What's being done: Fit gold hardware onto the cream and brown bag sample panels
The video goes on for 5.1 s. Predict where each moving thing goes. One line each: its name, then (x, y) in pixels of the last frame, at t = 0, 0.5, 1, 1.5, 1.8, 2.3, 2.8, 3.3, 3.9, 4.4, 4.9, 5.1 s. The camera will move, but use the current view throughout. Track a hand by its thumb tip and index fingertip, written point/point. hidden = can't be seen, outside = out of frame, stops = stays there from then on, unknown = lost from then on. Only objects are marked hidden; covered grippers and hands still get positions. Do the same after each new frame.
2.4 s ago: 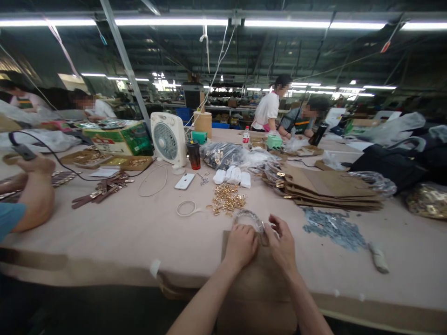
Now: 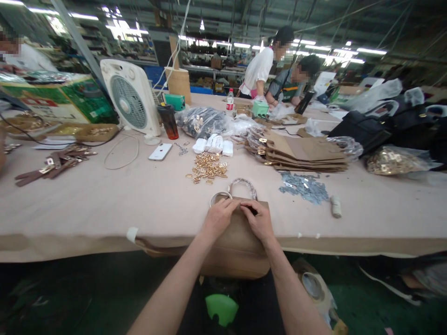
thin white tape roll: (221, 200) (216, 203) (217, 204) (214, 206) hidden hidden hidden (161, 195) stops
gold twist-lock clasp: hidden hidden hidden hidden hidden hidden hidden hidden (241, 152) (265, 200) stops
left hand: (234, 209)/(241, 203) (235, 208)/(237, 206) (234, 210)/(238, 211) (233, 212)/(237, 212) (229, 201)/(233, 203) (175, 180)/(184, 172) (189, 177)/(193, 166) (221, 154)/(219, 153) (244, 151)/(243, 150) (262, 204)/(259, 198) (263, 202)/(261, 197) (263, 201)/(262, 195)
right hand: (244, 208)/(240, 207) (239, 211)/(237, 205) (240, 211)/(237, 212) (241, 214)/(237, 214) (239, 218)/(234, 218) (243, 207)/(242, 209) (245, 205)/(242, 208) (240, 206)/(238, 210) (252, 199)/(250, 201) (276, 198)/(275, 197) (271, 199)/(269, 193) (269, 199)/(266, 192)

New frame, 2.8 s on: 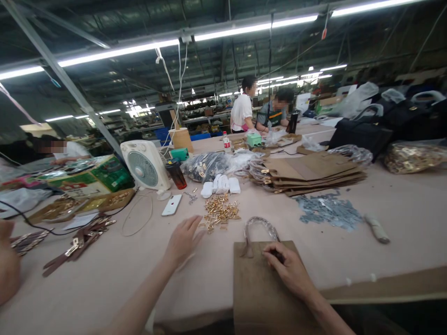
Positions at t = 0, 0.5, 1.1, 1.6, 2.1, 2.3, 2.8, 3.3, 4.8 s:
gold twist-lock clasp: hidden hidden (247, 192) (288, 242) stops
left hand: (203, 231)/(204, 217) (229, 194)/(227, 194) (250, 191)/(249, 189) (286, 248)/(281, 241) (287, 246)/(283, 238) (286, 245)/(283, 236) stops
right hand: (267, 253)/(266, 258) (263, 256)/(262, 261) (273, 245)/(272, 247) (299, 238)/(298, 235) (295, 240)/(290, 231) (292, 240)/(287, 231) (290, 242)/(286, 234) (293, 242)/(288, 234) (291, 241)/(287, 247)

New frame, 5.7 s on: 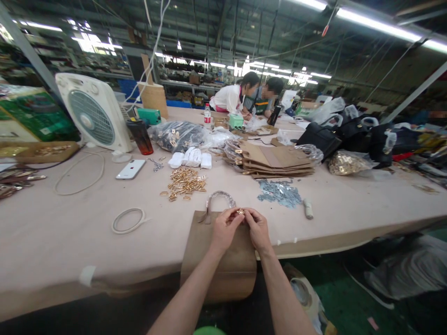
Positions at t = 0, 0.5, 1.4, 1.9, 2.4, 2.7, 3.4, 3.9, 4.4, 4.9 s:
brown bag panel with handles: (219, 257) (219, 257) (219, 257) (219, 257) (219, 257) (219, 257) (219, 257) (219, 256) (219, 250) (220, 247)
gold twist-lock clasp: (240, 212) (242, 212) (239, 214) (240, 213) (245, 215) (244, 215) (241, 211) (239, 213) (238, 216) (233, 220)
left hand: (241, 216)/(241, 210) (239, 213)/(239, 210) (239, 214)/(239, 211) (240, 215)/(241, 210) (244, 219)/(248, 214) (242, 217)/(245, 211) (238, 215)/(236, 204) (206, 217)/(198, 206) (211, 214)/(214, 213) (204, 212)/(215, 218)
right hand: (245, 212)/(241, 211) (251, 210)/(247, 206) (244, 216)/(243, 217) (246, 213)/(241, 214) (250, 211)/(245, 213) (252, 211)/(239, 213) (242, 217)/(242, 210) (238, 218)/(238, 214) (237, 220)/(237, 214) (233, 223)/(232, 220)

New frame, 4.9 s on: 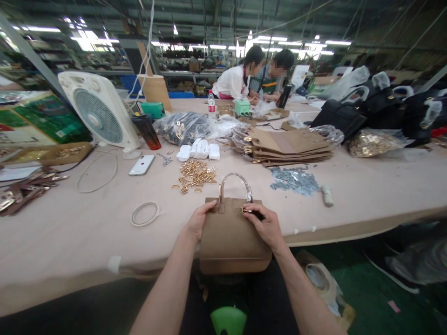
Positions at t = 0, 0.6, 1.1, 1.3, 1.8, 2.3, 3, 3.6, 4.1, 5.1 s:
gold twist-lock clasp: (247, 210) (243, 210) (243, 207) (243, 206) (241, 207) (239, 207) (239, 209) (236, 209) stops
left hand: (216, 204)/(227, 208) (215, 204)/(228, 206) (214, 205)/(228, 202) (214, 205)/(227, 203) (214, 204)/(227, 202) (215, 203)/(228, 199) (215, 203)/(228, 199) (216, 204)/(228, 200) (216, 203)/(228, 203) (216, 205)/(227, 206)
right hand: (247, 213)/(246, 211) (244, 213)/(242, 209) (244, 211)/(247, 204) (244, 210)/(248, 203) (242, 212)/(245, 205) (241, 212)/(240, 205) (240, 213)/(237, 206) (238, 212)/(235, 206) (241, 213)/(236, 204) (238, 213)/(235, 208)

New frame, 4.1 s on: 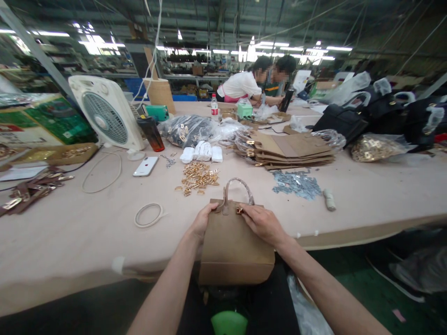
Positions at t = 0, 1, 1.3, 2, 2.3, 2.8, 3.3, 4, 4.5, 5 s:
left hand: (220, 205)/(231, 205) (219, 207)/(230, 208) (219, 207)/(230, 208) (218, 207)/(225, 206) (212, 210)/(213, 201) (204, 196)/(206, 185) (208, 190)/(210, 179) (199, 187)/(200, 180) (185, 183)/(183, 181) (185, 180)/(183, 178)
right hand: (245, 215)/(239, 207) (241, 215)/(239, 211) (248, 225)/(236, 212) (245, 224)/(241, 211) (245, 219)/(241, 212) (244, 217)/(240, 212) (243, 218)/(240, 212) (241, 220)/(239, 213) (241, 220)/(239, 213) (245, 217)/(241, 210)

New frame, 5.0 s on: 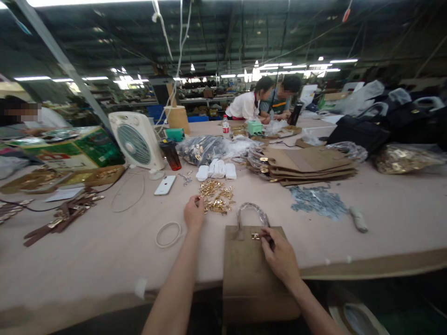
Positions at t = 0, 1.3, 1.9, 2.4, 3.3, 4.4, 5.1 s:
gold rectangular frame fitting: hidden hidden (200, 196) (264, 219) (286, 235) (300, 235) (286, 243)
left hand: (202, 199)/(200, 198) (209, 199)/(207, 199) (204, 195)/(204, 195) (265, 221)/(264, 218) (282, 240)/(285, 228) (270, 230)/(273, 218) (270, 232)/(274, 225)
right hand: (266, 240)/(261, 232) (268, 239)/(265, 232) (271, 236)/(267, 230) (285, 231)/(278, 227) (292, 233)/(283, 233) (306, 233)/(299, 234) (289, 245)/(284, 243)

